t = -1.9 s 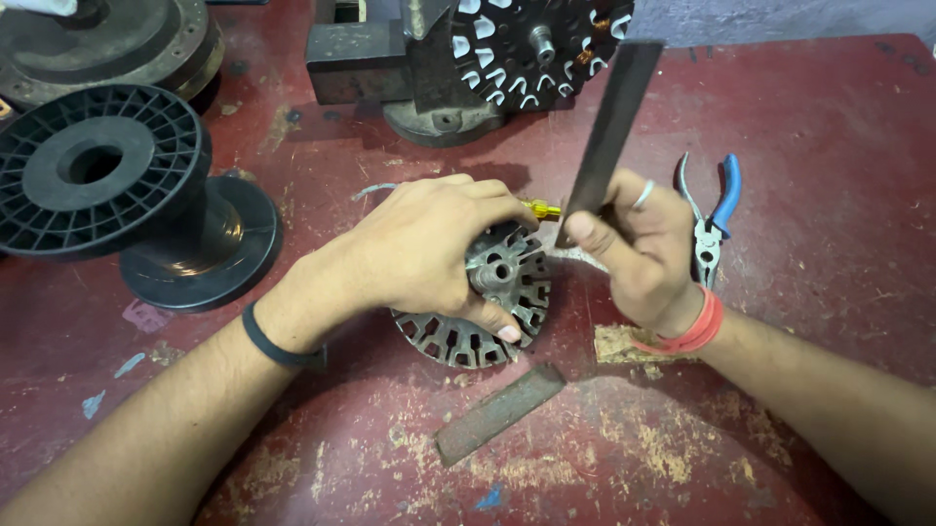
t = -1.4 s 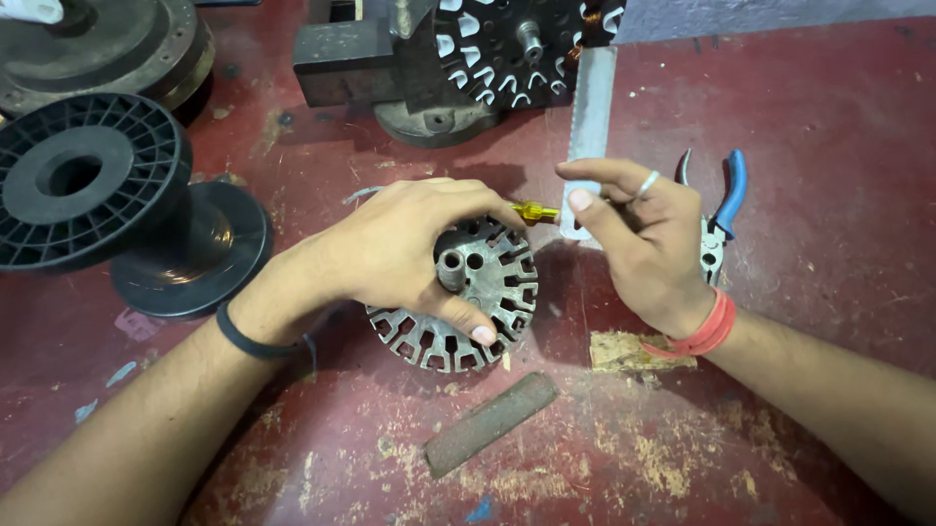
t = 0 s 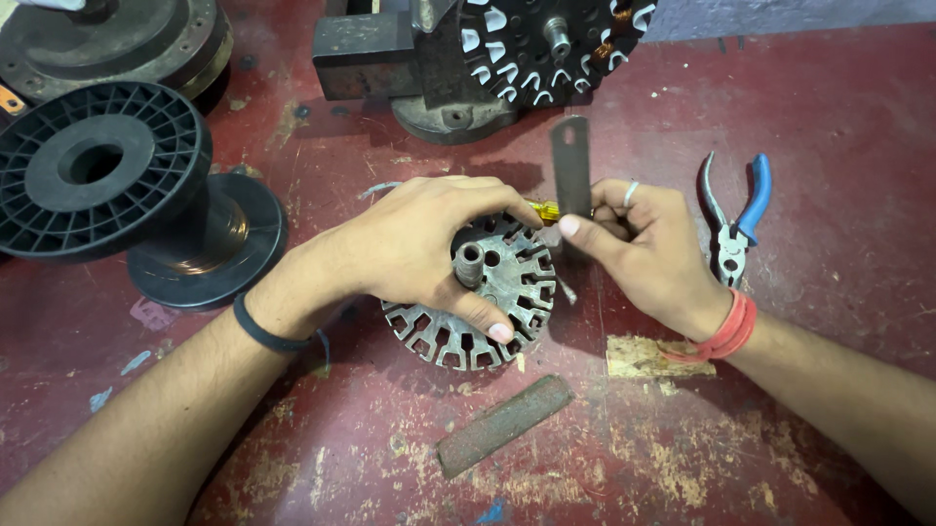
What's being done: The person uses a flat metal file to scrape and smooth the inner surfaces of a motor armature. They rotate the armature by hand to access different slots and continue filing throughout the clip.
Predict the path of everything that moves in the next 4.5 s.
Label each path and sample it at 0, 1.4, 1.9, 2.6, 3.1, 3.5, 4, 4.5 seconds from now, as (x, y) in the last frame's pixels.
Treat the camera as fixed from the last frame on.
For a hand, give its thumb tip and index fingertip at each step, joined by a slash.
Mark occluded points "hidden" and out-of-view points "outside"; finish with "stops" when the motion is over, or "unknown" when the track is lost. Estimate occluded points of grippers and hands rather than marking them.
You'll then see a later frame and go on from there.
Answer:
flat metal file blade with a hole: (573, 183) (583, 154) (565, 159) (568, 164) (574, 158) (582, 156) (577, 158) (572, 155)
yellow-handled screwdriver: (547, 212) (547, 212) (547, 212) (547, 212) (547, 212) (530, 194) (520, 193) (520, 193)
left hand: (502, 343)/(535, 226) (513, 336)/(532, 213) (517, 338)/(536, 221) (516, 339)/(531, 220) (530, 312)/(535, 215) (514, 289)/(527, 198) (519, 343)/(525, 205) (520, 340)/(525, 218)
right hand: (568, 224)/(562, 222) (564, 227)/(563, 208) (555, 226)/(561, 222) (554, 234)/(550, 232) (555, 229)/(556, 229) (560, 224)/(559, 226) (557, 226)/(559, 233) (552, 230)/(554, 241)

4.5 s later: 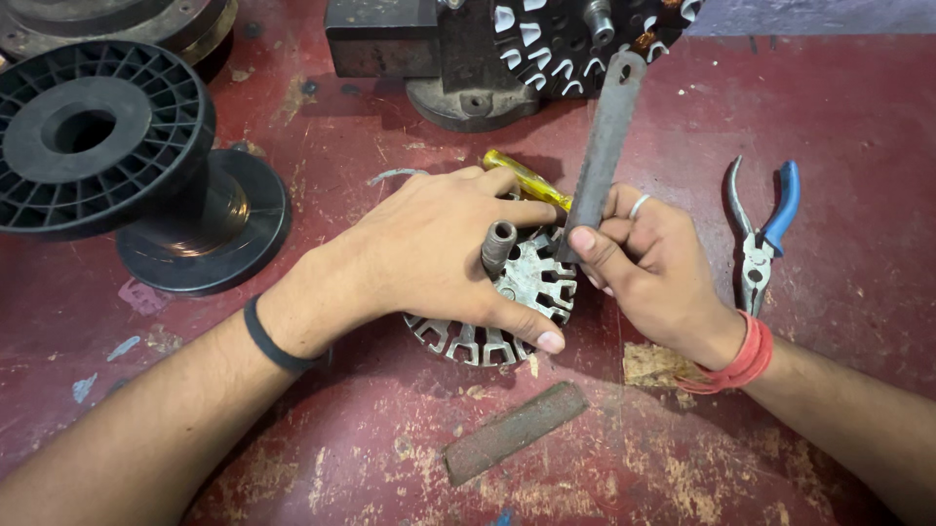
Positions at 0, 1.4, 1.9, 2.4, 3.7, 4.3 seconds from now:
right hand: (576, 233)/(577, 244) (576, 230)/(571, 230) (576, 235)/(566, 227) (573, 234)/(569, 232) (566, 239)/(549, 218) (568, 238)/(551, 221)

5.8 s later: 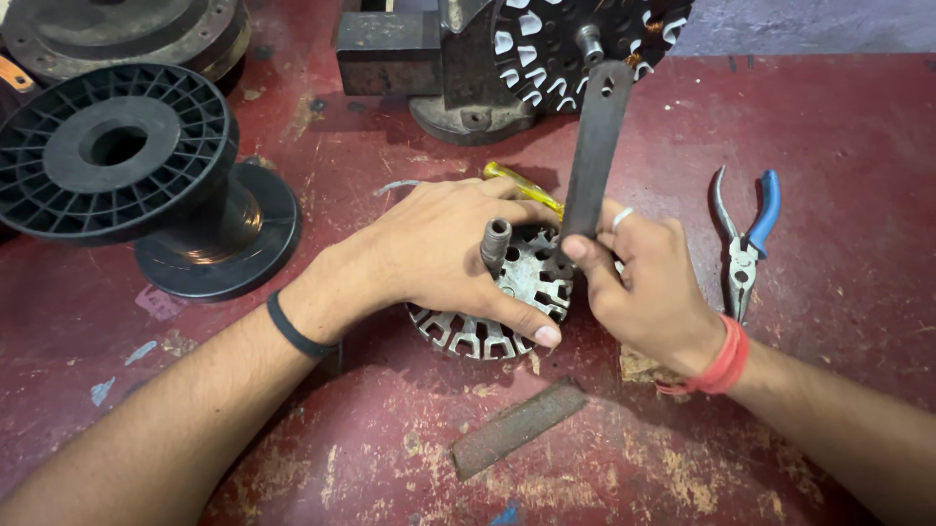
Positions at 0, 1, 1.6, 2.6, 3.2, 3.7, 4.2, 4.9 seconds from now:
slotted metal motor armature: (490, 281) (489, 281) (490, 283) (495, 283) (500, 285) (509, 294) stops
flat metal file blade with a hole: (591, 161) (582, 160) (642, 148) (619, 159) (605, 157) (630, 160) (570, 157) (571, 159)
left hand: (544, 348)/(546, 221) (543, 352)/(547, 218) (543, 346)/(553, 221) (559, 338)/(548, 212) (576, 324)/(539, 200) (565, 328)/(538, 198) (569, 324)/(545, 223) (560, 333)/(507, 222)
right hand: (576, 237)/(556, 221) (575, 239)/(553, 222) (606, 220)/(596, 230) (587, 232)/(577, 237) (572, 246)/(557, 223) (582, 234)/(572, 229) (565, 234)/(562, 233) (567, 232)/(581, 235)

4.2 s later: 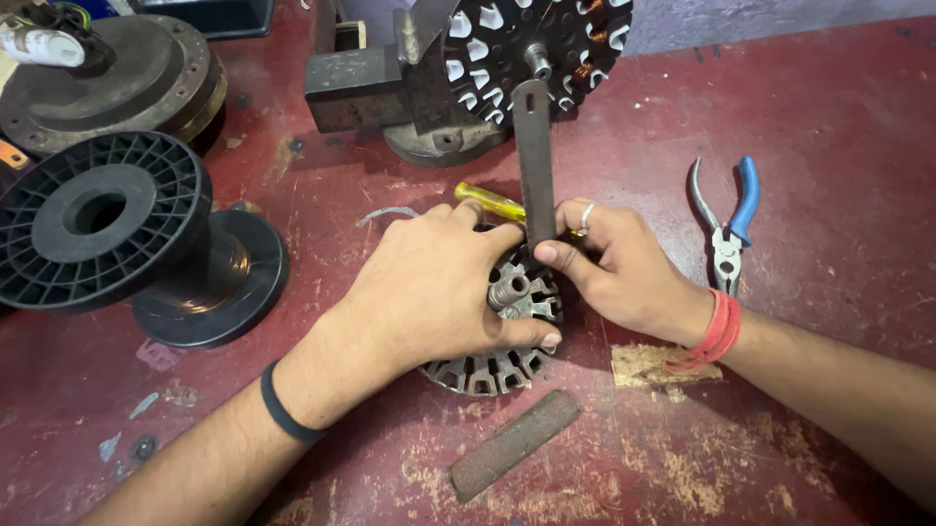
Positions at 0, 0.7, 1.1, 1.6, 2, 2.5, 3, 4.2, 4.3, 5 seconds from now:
flat metal file blade with a hole: (537, 175) (537, 178) (550, 163) (531, 179) (537, 189) (531, 183) (531, 190) (586, 167) (586, 166) (593, 177)
left hand: (546, 342)/(516, 243) (539, 352)/(479, 247) (536, 355)/(486, 244) (537, 359)/(491, 244) (537, 359)/(489, 245) (538, 358)/(493, 247) (536, 356)/(492, 243) (541, 348)/(485, 238) stops
right hand: (541, 251)/(538, 250) (541, 248)/(556, 250) (542, 241)/(544, 245) (535, 254)/(549, 250) (546, 258)/(551, 257) (543, 250)/(558, 250) (551, 254)/(556, 252) (543, 241)/(548, 251) (541, 240)/(548, 257) (540, 245)/(536, 253)

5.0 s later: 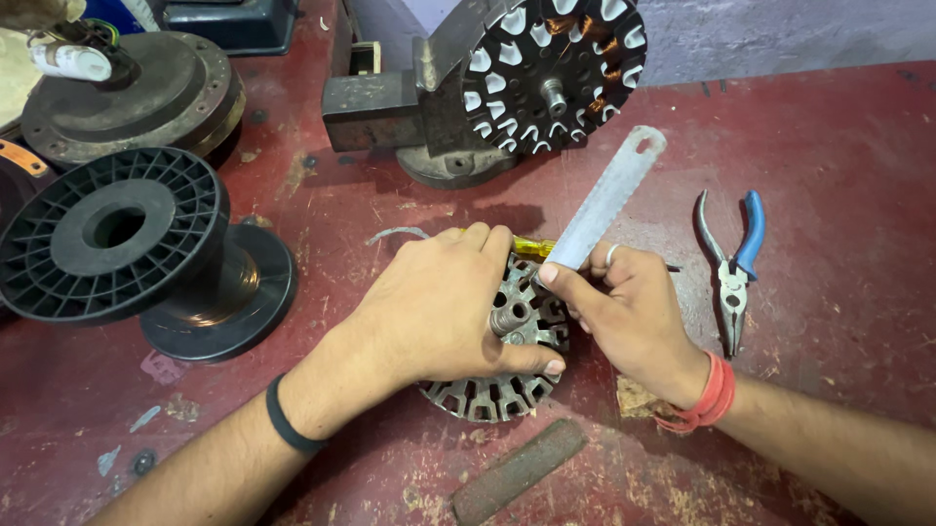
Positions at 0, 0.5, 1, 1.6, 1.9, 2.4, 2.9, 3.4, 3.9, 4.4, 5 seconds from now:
flat metal file blade with a hole: (603, 205) (612, 198) (607, 210) (614, 206) (620, 201) (616, 200) (612, 208) (609, 207) (610, 212) (618, 191) (614, 197)
right hand: (550, 270)/(545, 277) (554, 265)/(550, 276) (551, 269)/(569, 293) (553, 269)/(566, 292) (556, 268)/(568, 291) (553, 265)/(563, 294) (550, 272)/(554, 291) (548, 273)/(555, 291) (549, 276)/(550, 287) (557, 257)/(564, 273) (556, 268)/(559, 286)

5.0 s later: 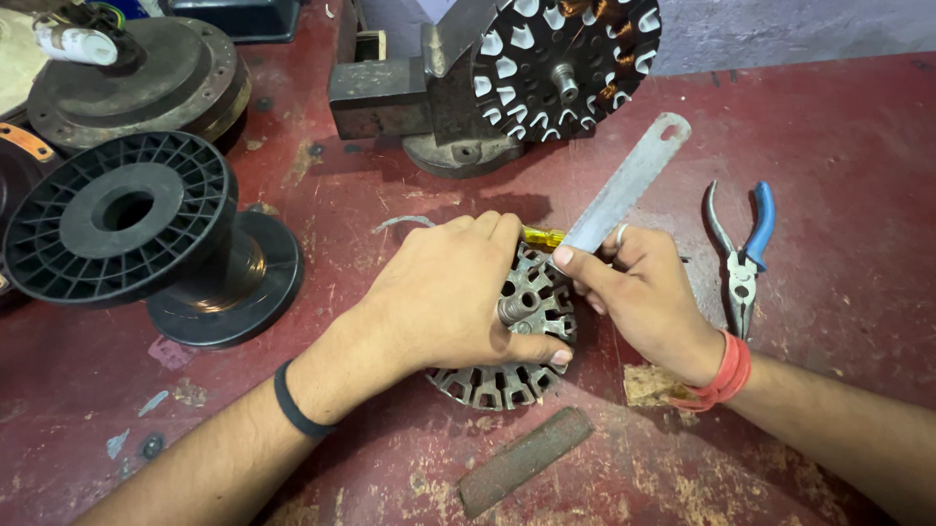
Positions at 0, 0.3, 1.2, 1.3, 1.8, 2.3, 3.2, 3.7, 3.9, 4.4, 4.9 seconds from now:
flat metal file blade with a hole: (622, 187) (620, 185) (628, 191) (628, 191) (623, 195) (636, 196) (618, 244) (618, 249) (631, 200) (692, 176) (697, 185)
left hand: (558, 363)/(498, 252) (555, 361)/(498, 254) (551, 362)/(497, 255) (554, 360)/(500, 253) (552, 359)/(499, 253) (553, 363)/(501, 252) (550, 362)/(496, 253) (551, 362)/(497, 255) (551, 364)/(499, 253) (553, 361)/(537, 243) (538, 375)/(553, 225)
right hand: (562, 258)/(564, 276) (560, 256)/(564, 270) (559, 257)/(573, 286) (559, 259)/(570, 285) (556, 261)/(565, 288) (562, 260)/(565, 278) (555, 276)/(567, 282) (556, 280)/(560, 288) (567, 244)/(569, 252) (605, 222)/(601, 241) (613, 221)/(599, 232)

